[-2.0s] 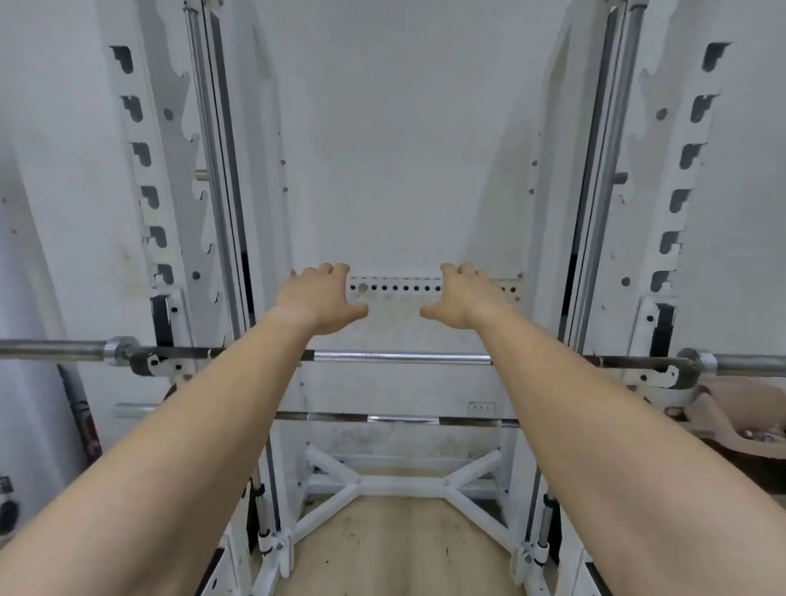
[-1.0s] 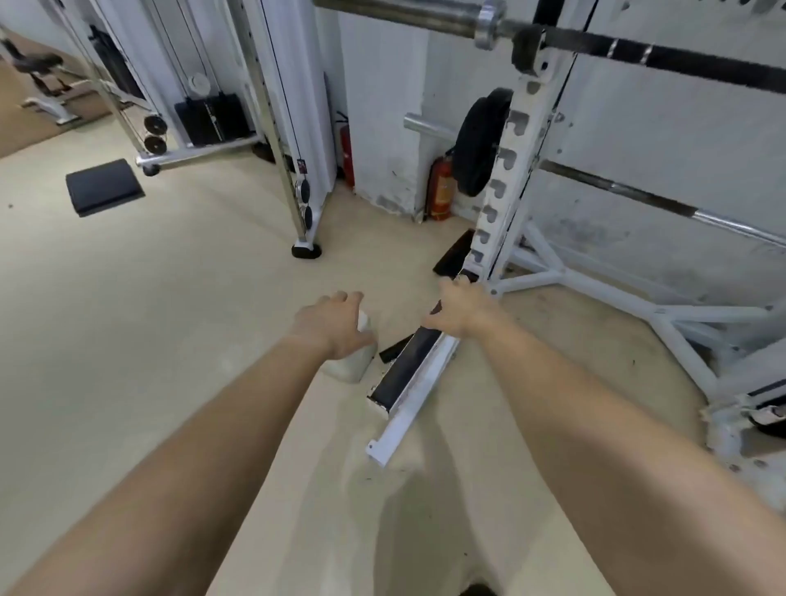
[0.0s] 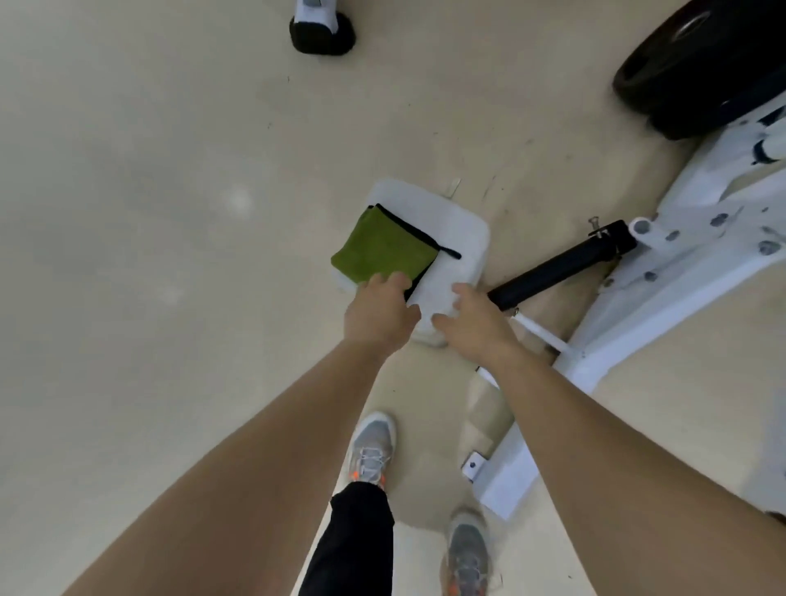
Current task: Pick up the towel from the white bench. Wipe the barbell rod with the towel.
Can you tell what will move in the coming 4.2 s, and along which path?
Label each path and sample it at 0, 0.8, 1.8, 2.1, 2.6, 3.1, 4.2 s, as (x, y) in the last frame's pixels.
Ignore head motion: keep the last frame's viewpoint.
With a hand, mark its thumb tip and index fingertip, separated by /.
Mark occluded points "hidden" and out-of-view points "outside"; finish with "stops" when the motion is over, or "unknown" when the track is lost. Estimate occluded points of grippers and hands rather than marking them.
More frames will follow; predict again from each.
green and dark gray towel: (384, 251) (389, 211) hidden hidden hidden hidden hidden
left hand: (410, 304)/(401, 290) (384, 182)/(387, 170) unknown
right hand: (433, 314)/(454, 285) (420, 225)/(437, 176) unknown

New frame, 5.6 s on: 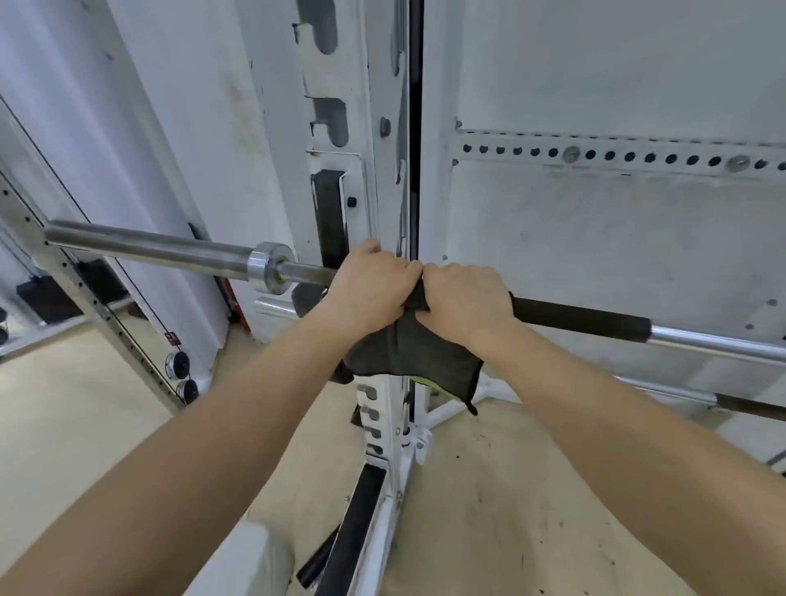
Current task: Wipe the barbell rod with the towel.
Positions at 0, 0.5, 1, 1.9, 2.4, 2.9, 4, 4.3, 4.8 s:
green and dark gray towel: (414, 344) (452, 347) (361, 313) (331, 299) (324, 303) (314, 300) (304, 301) (321, 299) (321, 302)
left hand: (396, 291)/(396, 285) (425, 294)/(429, 287) (316, 233)/(338, 229) (268, 276)/(293, 254) (272, 268)/(288, 255) (287, 289)/(300, 271) (265, 283)/(255, 286) (284, 237)/(306, 238) (289, 248)/(302, 258)
right hand: (416, 299)/(433, 287) (470, 305)/(486, 300) (374, 272)/(375, 264) (321, 268)/(304, 256) (319, 260)/(302, 248) (308, 256)/(288, 249) (304, 258)/(284, 250) (305, 267)/(290, 242) (312, 261)/(297, 240)

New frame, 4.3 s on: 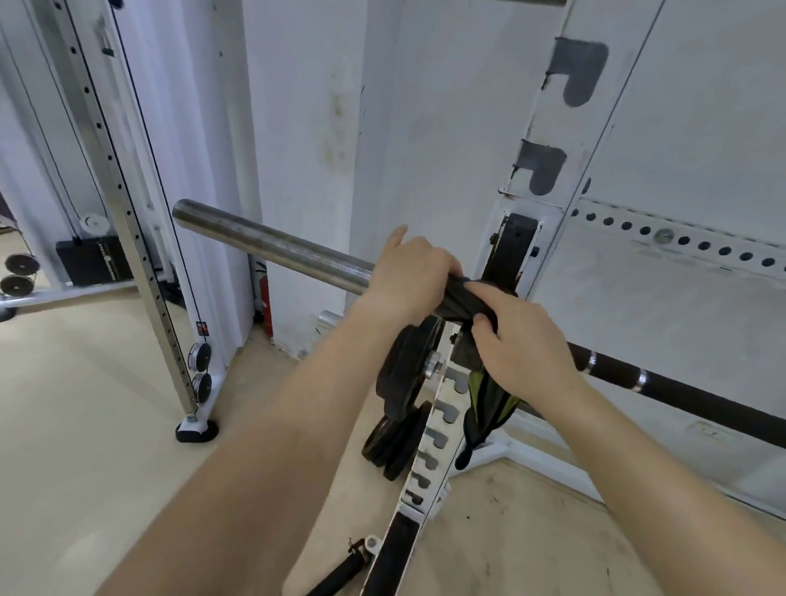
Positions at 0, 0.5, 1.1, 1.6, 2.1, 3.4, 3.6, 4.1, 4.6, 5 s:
green and dark gray towel: (474, 344) (474, 347) (484, 346) (475, 352) (485, 344) (630, 435) (669, 456) (659, 447) outside outside
left hand: (440, 270)/(458, 274) (441, 281)/(451, 294) (449, 311)/(441, 307) (438, 277)/(442, 293) (448, 282)/(450, 298) (650, 427)/(617, 372) (731, 457)/(685, 391) (658, 411)/(650, 378) outside outside
right hand: (478, 309)/(460, 279) (485, 304)/(467, 278) (497, 298)/(477, 282) (483, 304)/(473, 271) (498, 310)/(482, 287) (652, 404)/(670, 375) (710, 421)/(731, 394) (678, 403)/(681, 380) outside outside

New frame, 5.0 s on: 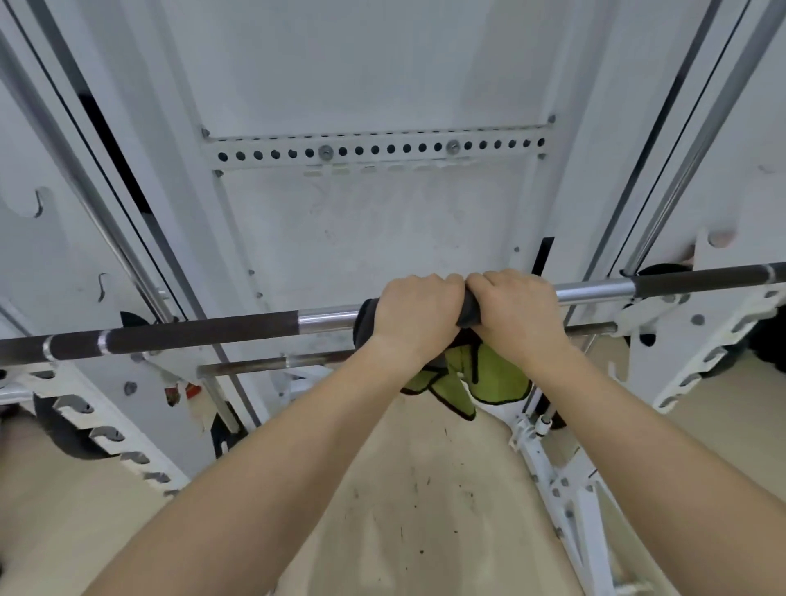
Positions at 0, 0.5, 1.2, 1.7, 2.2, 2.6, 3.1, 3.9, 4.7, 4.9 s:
green and dark gray towel: (464, 350) (374, 358) (632, 323) (393, 362) (503, 347) (671, 326) (759, 315) (669, 328) outside (761, 319)
left hand: (446, 301)/(442, 294) (378, 318)/(362, 313) (593, 306)/(605, 297) (380, 320)/(369, 316) (496, 303)/(488, 297) (655, 287)/(658, 279) (752, 273)/(750, 264) (662, 286)/(657, 278) outside/(784, 262) (767, 281)/(756, 267)
right hand: (481, 320)/(489, 306) (420, 320)/(414, 312) (641, 299)/(650, 289) (422, 317)/(411, 312) (529, 313)/(534, 300) (689, 288)/(695, 276) (764, 285)/(774, 271) (685, 294)/(692, 276) outside (774, 288)/(775, 272)

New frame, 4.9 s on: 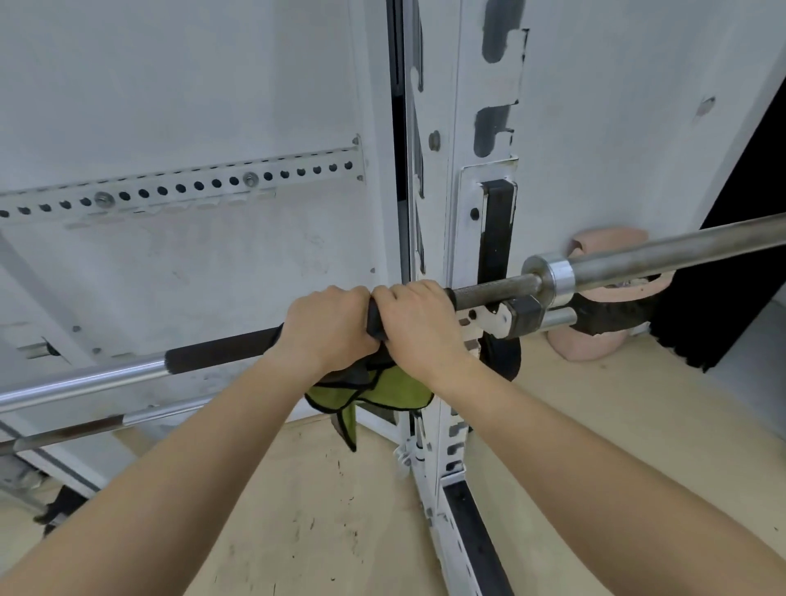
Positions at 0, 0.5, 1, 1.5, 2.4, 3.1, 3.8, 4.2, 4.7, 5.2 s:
green and dark gray towel: (372, 369) (461, 349) (547, 257) (548, 287) (557, 292) (691, 286) (597, 312) (610, 314) (617, 310) (605, 306)
left hand: (375, 327)/(358, 313) (463, 305)/(445, 287) (537, 218)/(551, 206) (577, 318)/(571, 251) (562, 278)/(562, 257) (682, 259)/(681, 229) (584, 292)/(569, 268) (582, 279)/(585, 268) (585, 282)/(584, 268) (582, 285)/(569, 263)
right hand: (398, 330)/(390, 314) (480, 296)/(466, 288) (571, 224)/(560, 205) (588, 322)/(585, 256) (581, 284)/(588, 266) (705, 263)/(698, 225) (624, 262)/(612, 249) (625, 295)/(608, 275) (621, 293)/(616, 267) (604, 297)/(590, 258)

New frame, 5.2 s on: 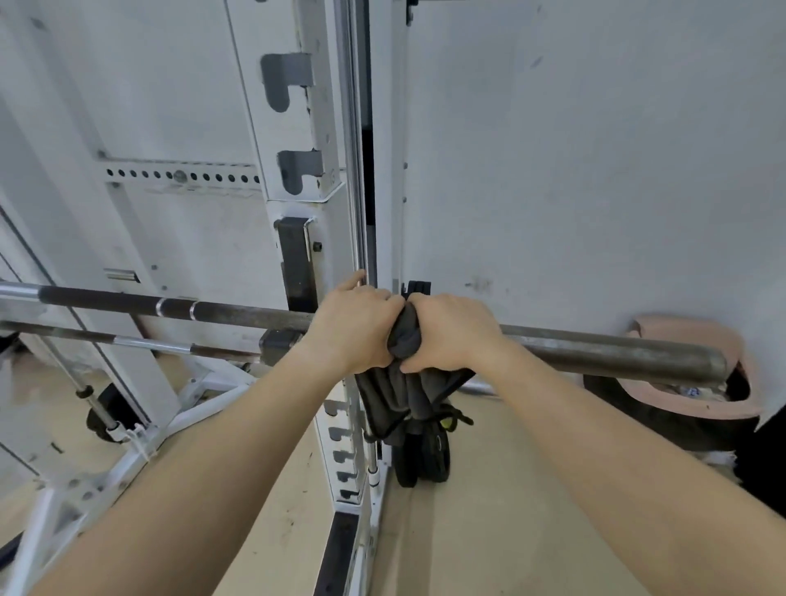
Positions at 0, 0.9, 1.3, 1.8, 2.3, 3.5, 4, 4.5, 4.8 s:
green and dark gray towel: (407, 375) (370, 375) (372, 375) (382, 375) (385, 382) (583, 397) (554, 387) (545, 395) (508, 388)
left hand: (390, 344)/(388, 319) (362, 352)/(363, 319) (370, 352)/(363, 317) (374, 343)/(365, 324) (366, 334)/(362, 324) (576, 371)/(562, 336) (536, 354)/(530, 334) (540, 359)/(534, 336) (550, 379)/(523, 345)
right hand: (400, 365)/(414, 321) (399, 350)/(404, 330) (401, 347)/(404, 328) (400, 358)/(408, 335) (403, 359)/(411, 334) (633, 371)/(635, 342) (567, 379)/(584, 351) (573, 366)/(579, 348) (555, 355)/(554, 334)

